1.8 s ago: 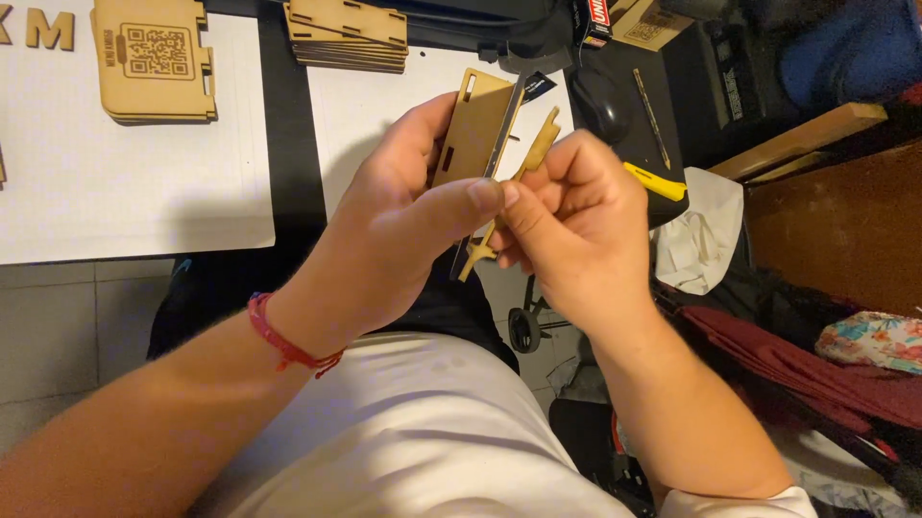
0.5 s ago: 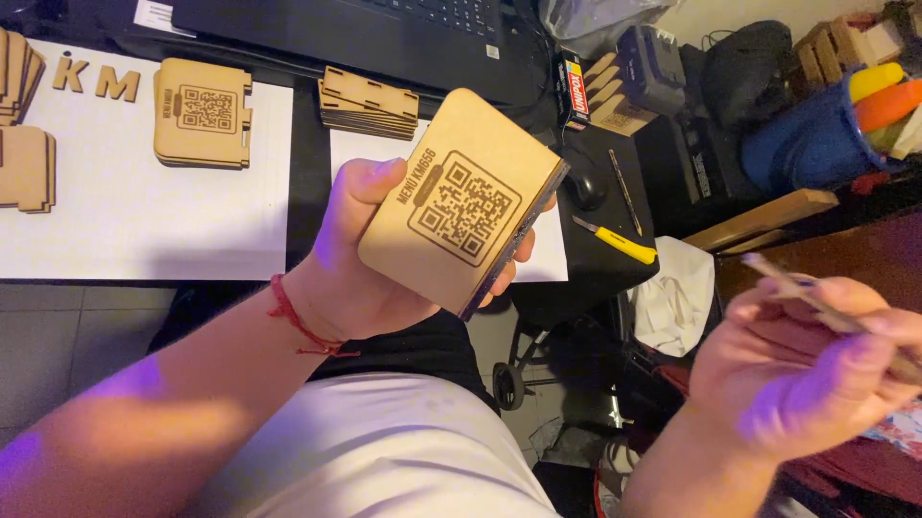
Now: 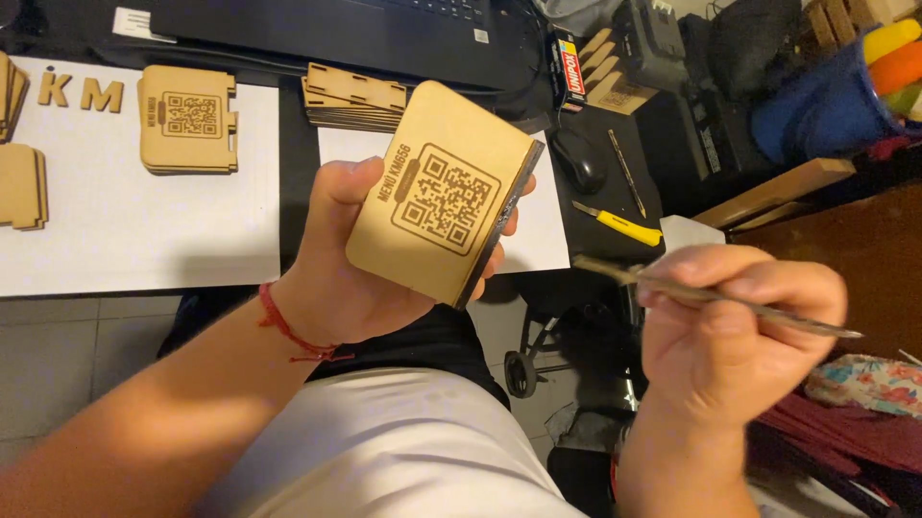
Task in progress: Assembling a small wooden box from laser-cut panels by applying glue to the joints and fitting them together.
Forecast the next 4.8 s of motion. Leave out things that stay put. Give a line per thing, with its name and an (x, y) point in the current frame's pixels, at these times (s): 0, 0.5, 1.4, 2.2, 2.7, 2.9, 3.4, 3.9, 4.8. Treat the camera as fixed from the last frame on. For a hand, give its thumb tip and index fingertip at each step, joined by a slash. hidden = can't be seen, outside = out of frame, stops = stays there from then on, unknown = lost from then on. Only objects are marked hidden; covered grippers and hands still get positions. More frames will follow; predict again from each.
wooden QR-code panel with attached slotted base: (444, 196) (443, 206) (456, 183) (477, 181) (481, 193) (487, 196) (496, 213) (479, 207) (479, 206)
thin wooden scrap stick with cross-shaped tip: (716, 298) (558, 312) (567, 309) (602, 300) (625, 294) (635, 291) (648, 213) (642, 269) (607, 271)
left hand: (381, 164)/(506, 151) (385, 172)/(485, 186) (405, 148)/(508, 158) (422, 170)/(509, 183) (446, 192)/(516, 200) (462, 207)/(524, 164) (501, 256)/(501, 164) (488, 254)/(482, 149) (487, 269)/(482, 148)
right hand: (717, 315)/(743, 290) (525, 293)/(539, 298) (550, 316)/(558, 308) (551, 347)/(556, 341) (547, 368)/(558, 366) (627, 292)/(649, 284) (666, 209)/(676, 214) (637, 251)/(656, 258) (602, 247)/(626, 264)

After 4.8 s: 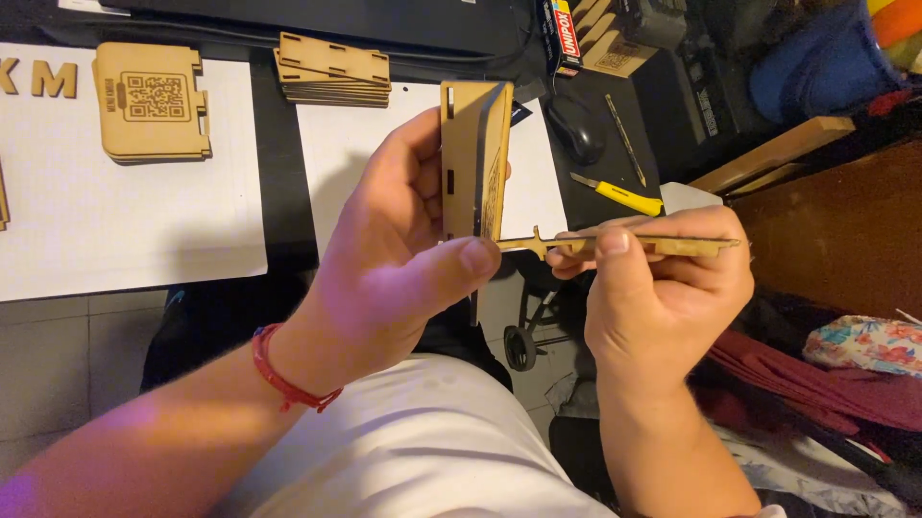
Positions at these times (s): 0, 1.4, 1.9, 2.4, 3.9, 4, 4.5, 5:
wooden QR-code panel with attached slotted base: (477, 180) (452, 180) (454, 180) (450, 184) (375, 102) (363, 89) (394, 128) (388, 157)
thin wooden scrap stick with cross-shaped tip: (617, 245) (608, 198) (606, 186) (594, 144) (736, 249) (719, 256) (670, 277) (631, 287)
left hand: (490, 251)/(477, 114) (458, 220)/(450, 116) (457, 214)/(452, 120) (443, 204)/(456, 125) (301, 63)/(433, 95) (298, 48)/(424, 91) (375, 108)/(424, 123) (397, 176)/(391, 125)
right hand: (611, 219)/(637, 236) (572, 177)/(581, 186) (568, 159)/(583, 172) (565, 117)/(575, 131) (725, 226)/(739, 234) (708, 238)/(721, 243) (656, 260)/(666, 264) (614, 270)/(622, 275)

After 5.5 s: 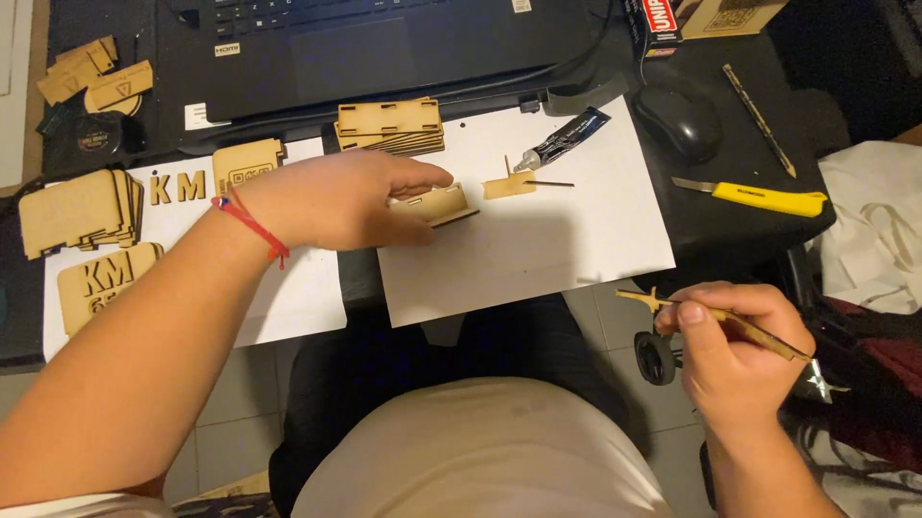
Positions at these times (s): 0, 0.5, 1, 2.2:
wooden QR-code panel with attached slotted base: (432, 207) (415, 203) (434, 221) (418, 195)
thin wooden scrap stick with cross-shaped tip: (716, 317) (715, 312) (723, 325) (567, 187)
left hand: (436, 228)/(445, 185) (358, 170)/(430, 163) (396, 179)/(417, 183) (362, 217)/(354, 227)
right hand: (690, 298)/(701, 303) (683, 297)/(698, 297) (692, 309)/(705, 309) (572, 199)/(593, 213)

